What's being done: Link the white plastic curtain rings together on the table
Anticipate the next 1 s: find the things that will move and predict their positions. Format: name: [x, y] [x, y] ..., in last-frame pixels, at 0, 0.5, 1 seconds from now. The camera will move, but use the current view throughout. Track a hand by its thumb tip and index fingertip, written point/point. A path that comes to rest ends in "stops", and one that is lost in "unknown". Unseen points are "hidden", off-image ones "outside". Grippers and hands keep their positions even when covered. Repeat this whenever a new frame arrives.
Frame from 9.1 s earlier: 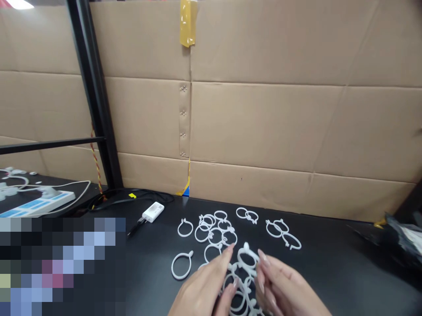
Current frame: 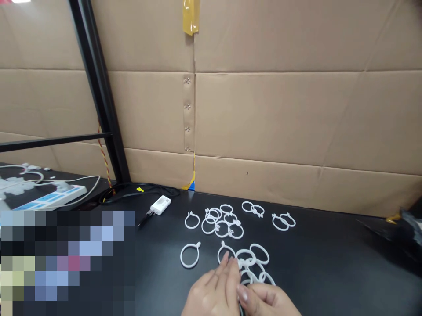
white plastic curtain ring: hidden [240, 279] [253, 268]
bunch of linked white curtain rings: [253, 272] [251, 274] [250, 281]
left hand: [232, 282]/[241, 264] [231, 271]/[240, 255] [250, 289]/[247, 252]

